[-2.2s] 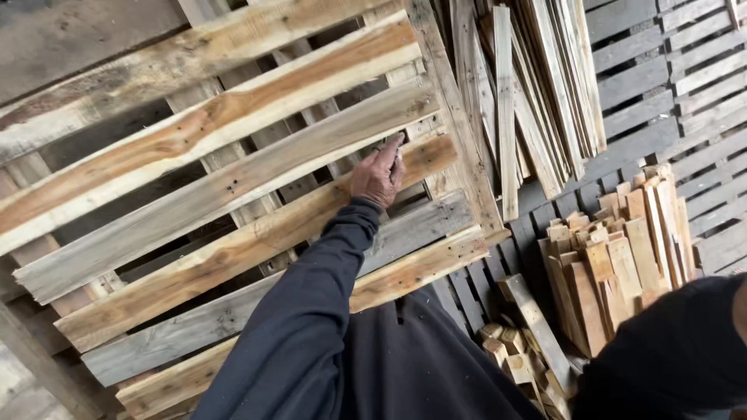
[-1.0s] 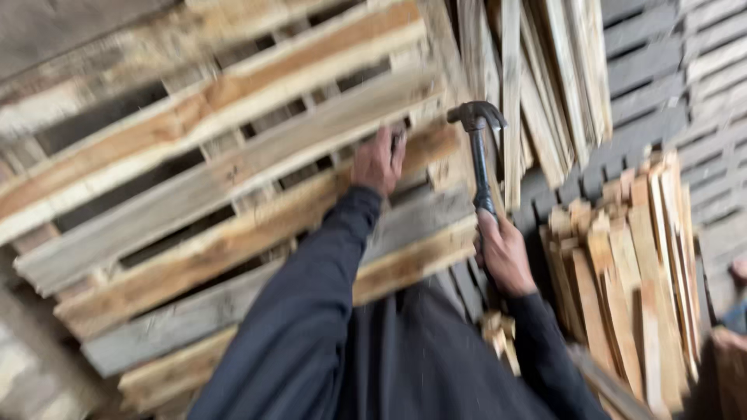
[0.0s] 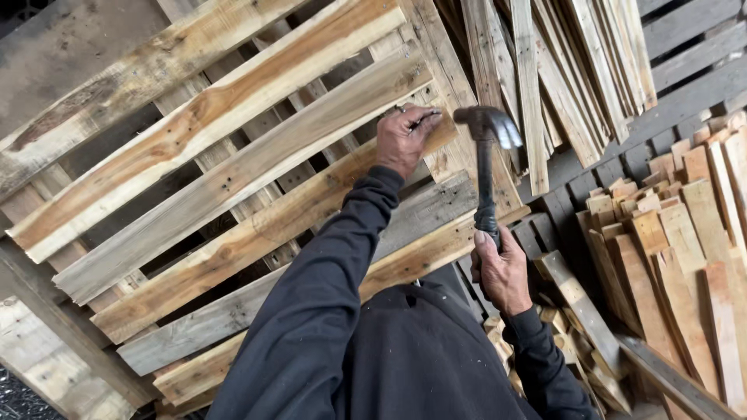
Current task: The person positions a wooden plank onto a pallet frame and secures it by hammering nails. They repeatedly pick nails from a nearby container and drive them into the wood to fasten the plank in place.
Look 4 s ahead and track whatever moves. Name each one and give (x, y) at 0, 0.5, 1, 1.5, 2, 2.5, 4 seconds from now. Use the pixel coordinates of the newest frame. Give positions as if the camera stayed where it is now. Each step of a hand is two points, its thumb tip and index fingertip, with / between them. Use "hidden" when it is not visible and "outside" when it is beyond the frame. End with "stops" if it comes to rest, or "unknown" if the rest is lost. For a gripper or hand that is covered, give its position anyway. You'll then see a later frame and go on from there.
claw hammer with black grip: (486, 187) (502, 194) (693, 227) outside outside (730, 214) (330, 137)
handful of nails: (413, 120) (431, 130) (420, 124) (397, 115) (396, 115) (382, 113) (341, 233)
weathered grey plank: (274, 288) (274, 288) (274, 288) (274, 288) (274, 288) (274, 288) (345, 248)
left hand: (440, 120)/(436, 113) (444, 132)/(441, 121) (432, 116)/(432, 96) (404, 107)/(397, 102) (405, 104)/(403, 102) (393, 103)/(395, 96) (354, 235)/(346, 232)
right hand: (481, 237)/(478, 236) (490, 246)/(485, 243) (565, 279)/(545, 246) (652, 278)/(609, 227) (665, 232)/(625, 218) (579, 228)/(559, 217) (482, 193)/(486, 185)

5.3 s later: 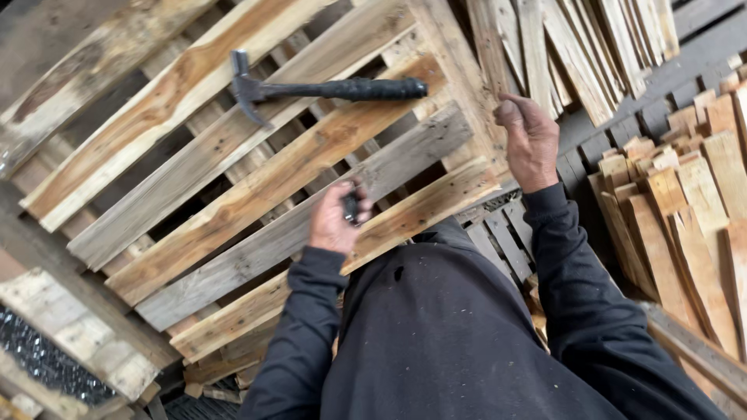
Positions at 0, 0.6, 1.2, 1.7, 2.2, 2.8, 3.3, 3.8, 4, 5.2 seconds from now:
claw hammer with black grip: (317, 90) (320, 77) (487, 177) (468, 264) (479, 216) (477, 201) (466, 199) (476, 180) (504, 178) (589, 181)
handful of nails: (351, 205) (357, 185) (372, 188) (389, 164) (416, 127) (424, 125) (427, 124) (432, 122) (433, 120) (406, 106)
left hand: (347, 184)/(356, 182) (353, 164)/(357, 160) (369, 166)/(373, 166) (407, 166)/(408, 160) (436, 124)/(433, 117) (439, 120)/(437, 114) (442, 119)/(442, 110) (450, 121)/(452, 107) (449, 121)/(454, 107) (414, 95)/(414, 103)
right hand: (500, 105)/(494, 94) (351, 90)/(352, 64) (461, 221)/(469, 221) (441, 290)/(444, 289) (457, 253)/(455, 257) (462, 241)/(460, 246) (456, 235)/(457, 241) (466, 223)/(468, 225) (477, 218)/(477, 222) (557, 222)/(537, 190)

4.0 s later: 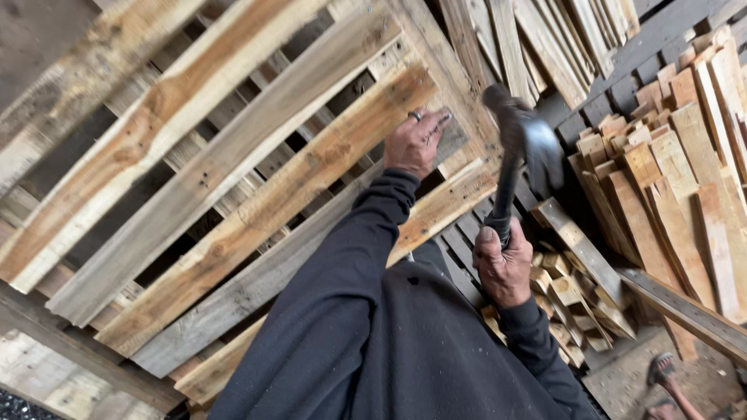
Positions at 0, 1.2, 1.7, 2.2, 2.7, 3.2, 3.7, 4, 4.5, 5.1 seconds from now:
claw hammer with black grip: (508, 181) (605, 185) (508, 170) (491, 198) (474, 201) (476, 202) (485, 206) (476, 204) (486, 206) (614, 217)
handful of nails: (427, 126) (399, 115) (401, 117) (406, 127) (407, 173) (417, 178) (414, 173) (413, 163) (426, 133) (422, 136)
left hand: (443, 125)/(447, 112) (407, 103)/(406, 110) (404, 106)/(407, 107) (399, 107)/(408, 118) (406, 152)/(419, 141) (420, 156)/(426, 153) (424, 152)/(423, 156) (427, 140)/(430, 142) (447, 136)/(445, 127) (441, 133)/(439, 123)
right hand: (486, 224)/(484, 227) (575, 228)/(551, 197) (482, 216)/(479, 222) (475, 234)/(473, 241) (468, 227)/(466, 242) (468, 223)/(467, 239) (473, 234)/(468, 243) (468, 229)/(467, 239) (476, 238)/(474, 249) (554, 276)/(533, 256)

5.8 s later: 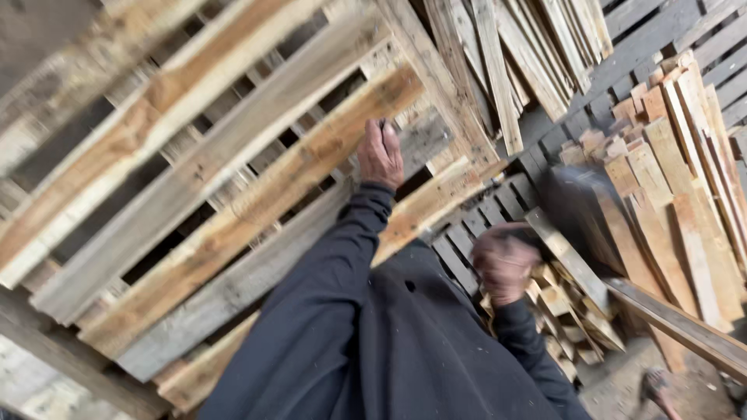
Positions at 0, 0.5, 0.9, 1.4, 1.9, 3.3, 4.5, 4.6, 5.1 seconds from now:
claw hammer with black grip: (549, 216) (475, 190) (509, 203) (469, 196) (461, 190) (471, 202) (608, 188) (705, 263) (703, 178)
handful of nails: (383, 128) (394, 135) (382, 122) (398, 126) (404, 131) (403, 132) (381, 115) stops
left hand: (389, 125)/(388, 125) (404, 123)/(399, 123) (388, 117)/(394, 111) (415, 122)/(416, 118) (426, 135)/(423, 124) (420, 133)/(420, 121) (387, 111)/(387, 106) (389, 112)/(388, 106) (391, 111)/(392, 109)
right hand: (514, 243)/(505, 238) (495, 215)/(490, 223) (483, 223)/(482, 225) (463, 226)/(462, 235) (467, 224)/(466, 222) (462, 230)/(460, 241) (581, 227)/(562, 212) (630, 261)/(600, 217) (720, 246)/(678, 225)

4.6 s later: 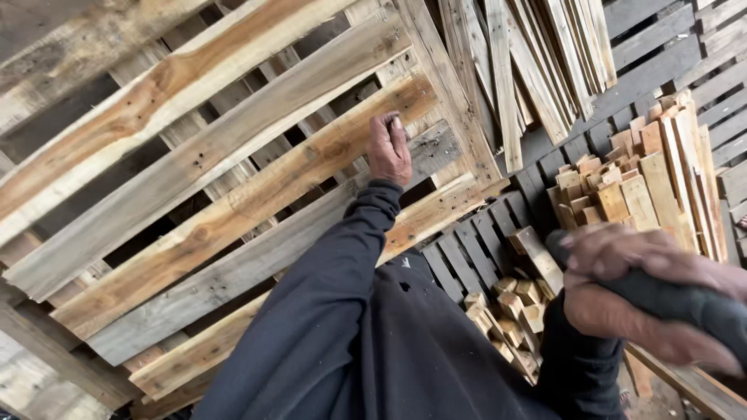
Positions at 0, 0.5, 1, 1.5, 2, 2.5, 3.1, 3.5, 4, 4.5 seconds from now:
claw hammer with black grip: (694, 309) (701, 227) (702, 274) (487, 226) (517, 281) (502, 268) (483, 253) (485, 256) (476, 257) (471, 256)
handful of nails: (390, 124) (391, 124) (394, 124) (390, 131) (437, 184) (446, 192) (414, 195) (412, 199) (420, 192) (398, 204)
left hand: (398, 123)/(398, 117) (400, 122)/(401, 120) (401, 121)/(400, 115) (404, 122)/(400, 126) (453, 186)/(450, 179) (458, 196)/(461, 185) (425, 191)/(419, 195) (424, 199)/(421, 193) (427, 196)/(424, 185) (399, 184)/(404, 172)
right hand: (623, 299)/(597, 252) (711, 294)/(673, 270) (633, 285)/(591, 236) (473, 272)/(468, 275) (479, 314)/(473, 303) (478, 302)/(471, 298) (476, 278)/(468, 285) (484, 286)/(477, 285) (473, 274)/(466, 282) (463, 272)/(459, 283)

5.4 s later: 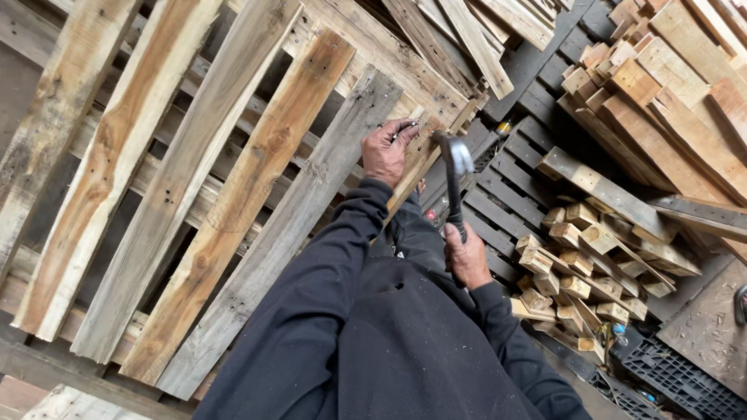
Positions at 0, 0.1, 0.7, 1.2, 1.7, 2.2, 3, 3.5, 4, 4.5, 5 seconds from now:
claw hammer with black grip: (454, 198) (457, 198) (555, 167) (654, 189) (722, 194) (723, 174) (467, 185) (285, 85) (167, 93) (117, 175) (88, 218)
handful of nails: (398, 132) (400, 134) (395, 134) (373, 142) (376, 143) (377, 145) (327, 158) (257, 199) (214, 239) (36, 328) outside
left hand: (416, 128)/(413, 121) (417, 131)/(414, 121) (410, 127)/(407, 112) (382, 139)/(378, 137) (382, 139)/(380, 139) (384, 143)/(382, 141) (307, 141)/(324, 144) (233, 191)/(227, 180) (187, 250)/(197, 239) (15, 319)/(27, 312) outside
right hand: (449, 226)/(449, 235) (453, 225)/(453, 237) (535, 239)/(513, 209) (610, 240)/(569, 217) (699, 206)/(652, 202) outside/(706, 210) (465, 210)/(471, 230) (315, 108)/(339, 116) (194, 109)/(228, 111) (153, 196)/(180, 190) (120, 247)/(145, 238)

